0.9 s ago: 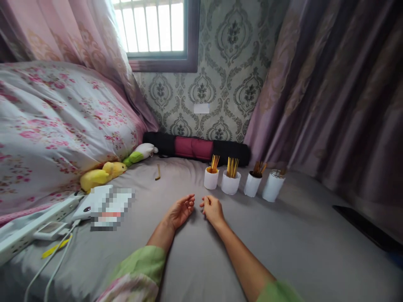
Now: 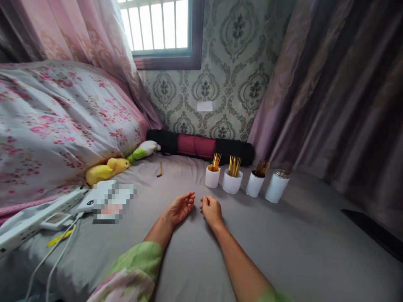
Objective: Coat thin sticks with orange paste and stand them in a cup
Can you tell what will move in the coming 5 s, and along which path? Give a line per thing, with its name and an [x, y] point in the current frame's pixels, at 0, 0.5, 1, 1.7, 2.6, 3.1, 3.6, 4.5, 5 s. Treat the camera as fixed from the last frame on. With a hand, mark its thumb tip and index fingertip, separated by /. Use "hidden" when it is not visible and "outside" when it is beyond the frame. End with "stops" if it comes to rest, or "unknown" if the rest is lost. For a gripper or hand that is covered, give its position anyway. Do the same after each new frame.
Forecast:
left hand: [191, 195]/[193, 193] [191, 195]/[193, 193] [192, 195]/[194, 193] [193, 195]/[195, 193] [158, 173]/[158, 172] stops

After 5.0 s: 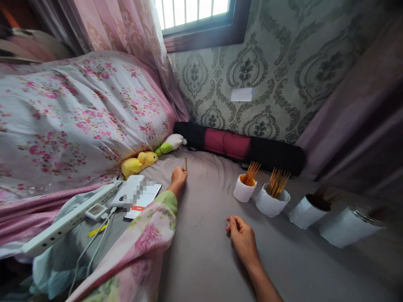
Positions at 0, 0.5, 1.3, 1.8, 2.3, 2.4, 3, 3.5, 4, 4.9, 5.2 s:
thin golden stick: [186, 165] [187, 167] [200, 187] [213, 197] [220, 191] [223, 191] [240, 201] [240, 216] [241, 219] [251, 214] [251, 213]
left hand: [185, 172]/[186, 172] [191, 175]/[191, 176] [208, 198]/[208, 194] [222, 212]/[223, 209] [225, 218]/[227, 213] [225, 219]/[228, 214] [229, 228]/[237, 223] [227, 231]/[237, 225] [226, 230]/[235, 227] stops
right hand: [231, 217]/[226, 223] [231, 217]/[226, 222] [232, 218]/[227, 221] [234, 217]/[229, 220] [237, 215]/[231, 218] [238, 214]/[232, 218] [245, 214]/[237, 216] [247, 214]/[239, 215] [245, 215]/[239, 216] [242, 217]/[239, 217] [243, 217]/[240, 217]

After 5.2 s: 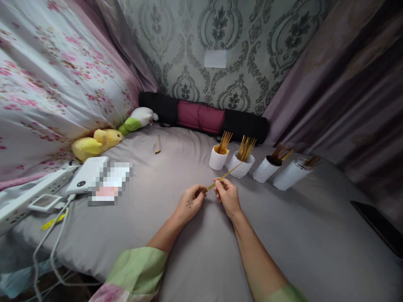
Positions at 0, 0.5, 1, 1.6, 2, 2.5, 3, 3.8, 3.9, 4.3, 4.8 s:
thin golden stick: [224, 176] [224, 177] [224, 178] [223, 180] [225, 178] [224, 178] [228, 172] [247, 141] [247, 138] [237, 140] [229, 144]
right hand: [216, 180]/[214, 181] [217, 180]/[215, 181] [218, 180]/[215, 181] [233, 172]/[229, 173] [247, 161]/[242, 164] [245, 160]/[242, 164] [250, 152]/[248, 156] [274, 122]/[269, 128] [272, 120]/[266, 126] [255, 122]/[251, 126] [240, 130]/[236, 133]

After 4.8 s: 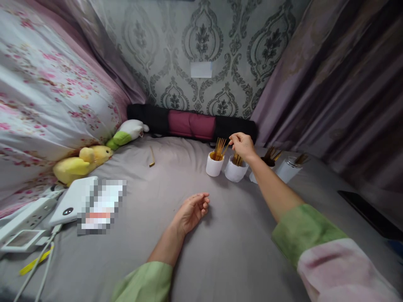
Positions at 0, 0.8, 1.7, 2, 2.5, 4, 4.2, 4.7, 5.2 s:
left hand: [205, 195]/[208, 195] [205, 195]/[208, 195] [205, 195]/[208, 194] [205, 195]/[208, 195] [204, 195]/[208, 195] [204, 195]/[207, 194] [204, 195]/[206, 194] [204, 195]/[206, 195] [190, 184]/[190, 182]
right hand: [232, 136]/[229, 139] [229, 141]/[225, 143] [227, 144]/[224, 146] [228, 145]/[225, 148] [231, 146]/[227, 149] [214, 181]/[209, 186] stops

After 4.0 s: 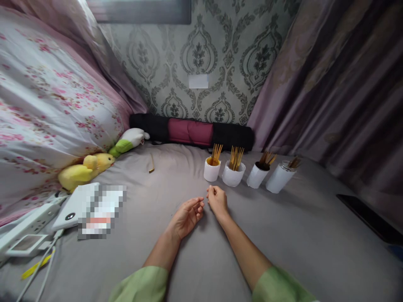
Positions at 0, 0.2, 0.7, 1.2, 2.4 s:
left hand: [200, 200]/[203, 199] [200, 200]/[202, 199] [200, 200]/[202, 199] [187, 188]/[187, 187] [157, 170]/[155, 167]

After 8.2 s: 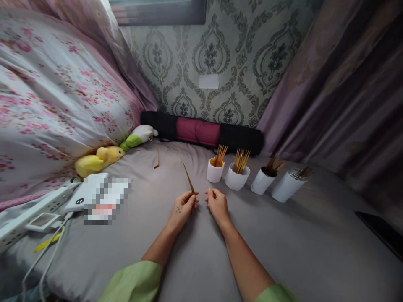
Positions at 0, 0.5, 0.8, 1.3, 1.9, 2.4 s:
thin golden stick: [189, 179] [195, 175] [201, 177] [208, 182] [212, 184] [213, 183]
left hand: [198, 195]/[199, 193] [198, 199]/[202, 195] [198, 200]/[204, 195] [198, 204]/[206, 198] [199, 204]/[206, 200] [199, 203]/[204, 202]

